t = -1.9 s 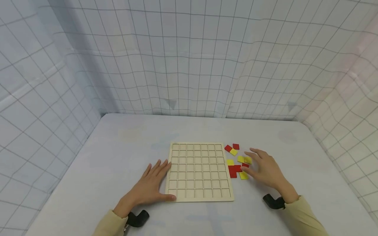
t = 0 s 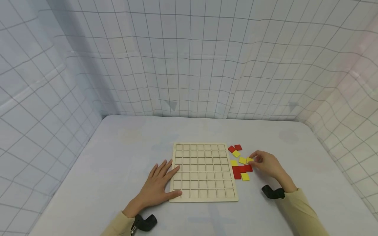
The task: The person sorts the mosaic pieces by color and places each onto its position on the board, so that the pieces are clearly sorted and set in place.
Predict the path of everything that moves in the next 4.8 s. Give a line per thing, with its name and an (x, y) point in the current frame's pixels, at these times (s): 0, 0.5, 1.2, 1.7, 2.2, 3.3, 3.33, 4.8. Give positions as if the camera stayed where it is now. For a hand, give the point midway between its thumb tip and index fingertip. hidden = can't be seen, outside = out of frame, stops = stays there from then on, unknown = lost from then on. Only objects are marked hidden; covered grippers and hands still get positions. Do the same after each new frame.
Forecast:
yellow square tile: (250, 161) (251, 160) (249, 159) (237, 158) (217, 158) (188, 160) stops
right hand: (243, 161) (244, 162) (243, 159) (231, 159) (212, 158) (184, 158) (184, 158) (181, 158)

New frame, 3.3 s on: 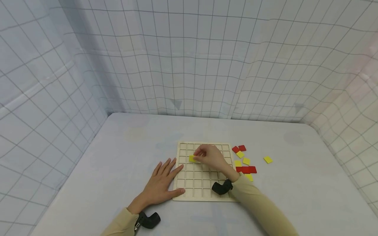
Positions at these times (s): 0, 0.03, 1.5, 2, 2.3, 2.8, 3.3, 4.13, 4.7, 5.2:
right hand: (188, 157) (188, 157) (185, 157) (185, 160) (187, 162) (205, 162) (237, 158) (263, 161) (262, 163) (259, 161)

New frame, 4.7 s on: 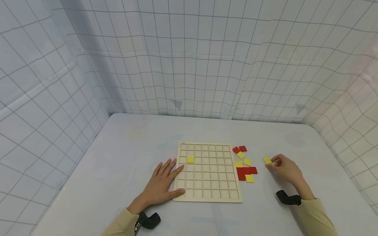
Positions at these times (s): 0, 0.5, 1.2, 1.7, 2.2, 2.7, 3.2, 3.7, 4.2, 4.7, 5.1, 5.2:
yellow square tile: (268, 161) (266, 160) (265, 163) (264, 164) (254, 162) (237, 160) (216, 158) (203, 156) (198, 160) stops
right hand: (263, 164) (260, 162) (259, 165) (258, 165) (249, 164) (233, 161) (212, 158) (198, 157) (194, 159) stops

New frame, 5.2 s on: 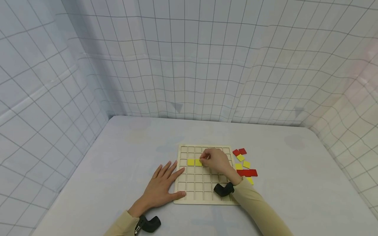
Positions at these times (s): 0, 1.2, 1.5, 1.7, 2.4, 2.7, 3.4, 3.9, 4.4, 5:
right hand: (194, 160) (207, 162) (219, 159) (227, 159) (241, 166) stops

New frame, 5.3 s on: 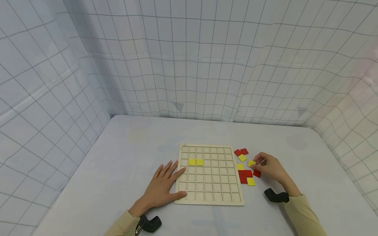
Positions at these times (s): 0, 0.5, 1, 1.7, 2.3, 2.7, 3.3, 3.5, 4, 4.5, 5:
yellow square tile: (252, 164) (251, 162) (242, 159) (219, 161) (208, 162) stops
right hand: (246, 164) (246, 163) (236, 160) (214, 162) (203, 161) (202, 161) (203, 161) (203, 162) (203, 164) (211, 164) (226, 161)

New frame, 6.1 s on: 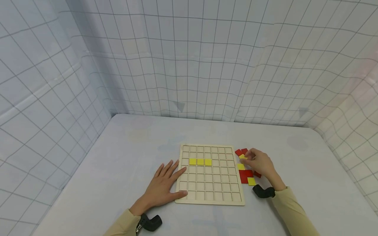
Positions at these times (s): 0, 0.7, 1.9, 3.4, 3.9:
yellow square tile: (243, 157) (244, 157) (243, 158) (216, 162) (215, 162)
right hand: (238, 159) (238, 160) (238, 159) (212, 161) (211, 162)

